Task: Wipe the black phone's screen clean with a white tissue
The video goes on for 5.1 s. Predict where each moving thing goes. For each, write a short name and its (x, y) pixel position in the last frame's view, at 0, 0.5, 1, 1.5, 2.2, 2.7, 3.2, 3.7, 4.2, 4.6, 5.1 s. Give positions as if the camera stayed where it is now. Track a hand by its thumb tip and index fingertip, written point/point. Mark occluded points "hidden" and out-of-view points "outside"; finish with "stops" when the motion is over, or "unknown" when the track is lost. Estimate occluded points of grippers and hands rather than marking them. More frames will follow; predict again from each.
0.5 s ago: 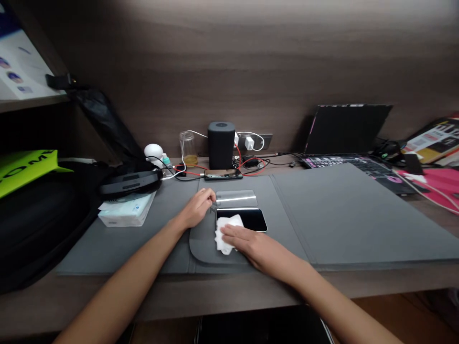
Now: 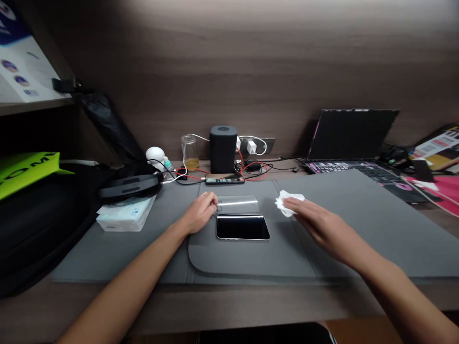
white tissue: (289, 203) (306, 212) stops
clear screen protector: (237, 204) (235, 203) (236, 204) (236, 205) (237, 206) (238, 224) (238, 225) (238, 226) (238, 225) (242, 225) (244, 226)
left hand: (212, 207)/(214, 209) (209, 210)/(217, 199) (216, 213)/(223, 200) (215, 210)/(222, 196) (219, 207)/(223, 207) (229, 238)/(229, 218) (224, 237)/(229, 216) (223, 237)/(229, 215) (225, 238)/(230, 217) (223, 238)/(229, 219) (224, 238)/(228, 221)
right hand: (295, 223)/(279, 213) (254, 200)/(249, 187) (251, 206)/(246, 189) (251, 210)/(243, 190) (253, 216)/(244, 217) (255, 239)/(244, 231) (253, 243)/(242, 230) (253, 241)/(241, 227) (253, 240)/(242, 228) (265, 243)/(252, 212) (265, 242)/(253, 217)

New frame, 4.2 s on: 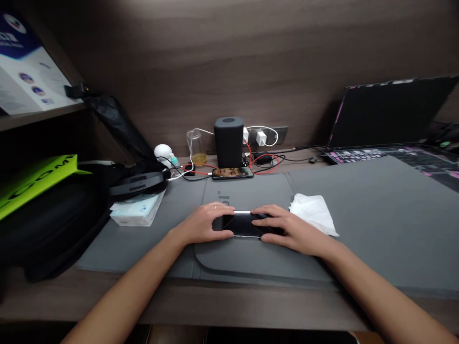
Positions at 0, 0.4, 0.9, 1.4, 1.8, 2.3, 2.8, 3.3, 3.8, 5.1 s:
left hand: (232, 235)/(238, 214) (231, 235)/(236, 216) (231, 235)/(236, 218) (231, 236)/(235, 211) (229, 237)/(231, 211) (230, 238)/(232, 214) (231, 238)/(232, 218) (231, 239)/(233, 218) (232, 239)/(230, 218) (232, 238)/(230, 224)
right hand: (262, 239)/(250, 225) (275, 242)/(262, 209) (275, 241)/(263, 214) (275, 240)/(262, 208) (275, 240)/(262, 211) (275, 240)/(263, 218) (274, 241)/(263, 219) (273, 239)/(262, 218) (272, 238)/(262, 219) (270, 245)/(263, 226)

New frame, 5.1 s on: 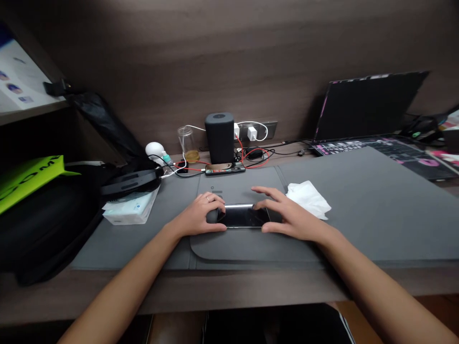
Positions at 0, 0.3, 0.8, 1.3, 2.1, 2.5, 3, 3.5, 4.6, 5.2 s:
white tissue: (308, 200) (308, 200) (308, 200) (300, 196) (221, 210) (252, 210) (220, 211) (260, 212) (239, 205) (250, 212)
left hand: (227, 229)/(225, 216) (227, 229)/(225, 215) (230, 230)/(225, 217) (229, 227)/(223, 217) (230, 228)/(229, 199) (230, 229)/(229, 197) (230, 228)/(226, 184) (230, 228)/(229, 185) (231, 229)/(232, 190) (230, 228)/(231, 190)
right hand: (261, 232)/(256, 215) (256, 239)/(247, 213) (259, 235)/(254, 218) (307, 202)/(304, 205) (231, 213)/(228, 216) (260, 211)/(262, 218) (228, 212)/(224, 212) (266, 211)/(268, 220) (246, 207)/(245, 211) (255, 214)/(257, 221)

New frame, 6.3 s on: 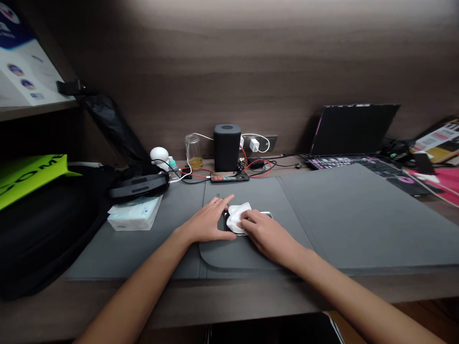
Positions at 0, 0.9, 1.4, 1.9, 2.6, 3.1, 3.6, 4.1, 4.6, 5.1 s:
white tissue: (239, 217) (252, 226) (260, 217) (234, 216) (251, 218) (251, 216) (238, 223) (267, 219) (242, 219) (270, 222)
right hand: (247, 230)/(239, 230) (248, 251)/(244, 230) (247, 242)/(251, 221) (214, 245)/(227, 220) (233, 251)/(247, 220) (245, 254)/(245, 224) (231, 254)/(232, 230) (270, 237)/(260, 229) (242, 235)/(235, 230) (276, 238)/(261, 230)

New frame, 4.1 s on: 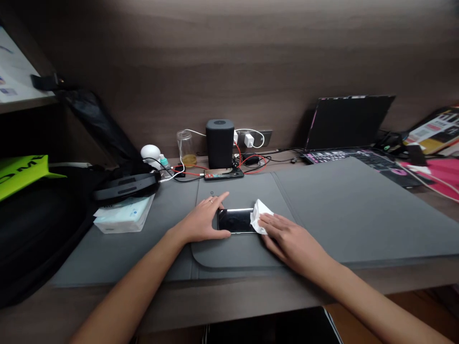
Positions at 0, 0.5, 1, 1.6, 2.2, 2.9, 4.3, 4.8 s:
white tissue: (261, 216) (236, 217) (264, 219) (293, 206) stops
clear screen protector: (243, 221) (243, 221) (243, 221) (243, 221) (242, 220) (241, 217) (239, 202) (239, 202)
left hand: (229, 235)/(230, 194) (228, 234)/(230, 195) (229, 235)/(230, 196) (229, 235)/(231, 194) (228, 241)/(229, 194) (227, 232)/(228, 195) (217, 201)/(222, 192) (215, 203)/(217, 189)
right hand: (264, 235)/(254, 227) (236, 233)/(229, 228) (270, 235)/(255, 228) (255, 217)/(253, 201) (213, 241)/(214, 208) (226, 231)/(226, 207) unknown

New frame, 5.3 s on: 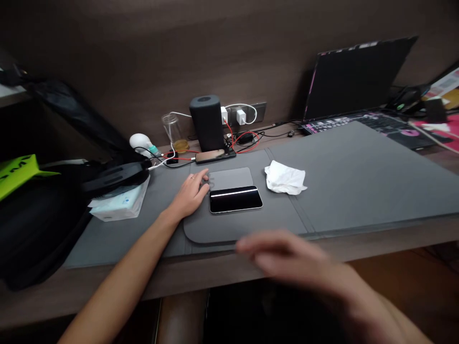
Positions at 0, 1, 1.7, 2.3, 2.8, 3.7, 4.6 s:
white tissue: (285, 178) (276, 180) (245, 193) (226, 202) (215, 199) (222, 204) (245, 200)
left hand: (207, 183)/(210, 170) (220, 204)/(218, 187) (222, 214)/(220, 189) (220, 212)/(218, 193) (222, 219)/(222, 178) (217, 205)/(223, 185) (210, 194)/(212, 192)

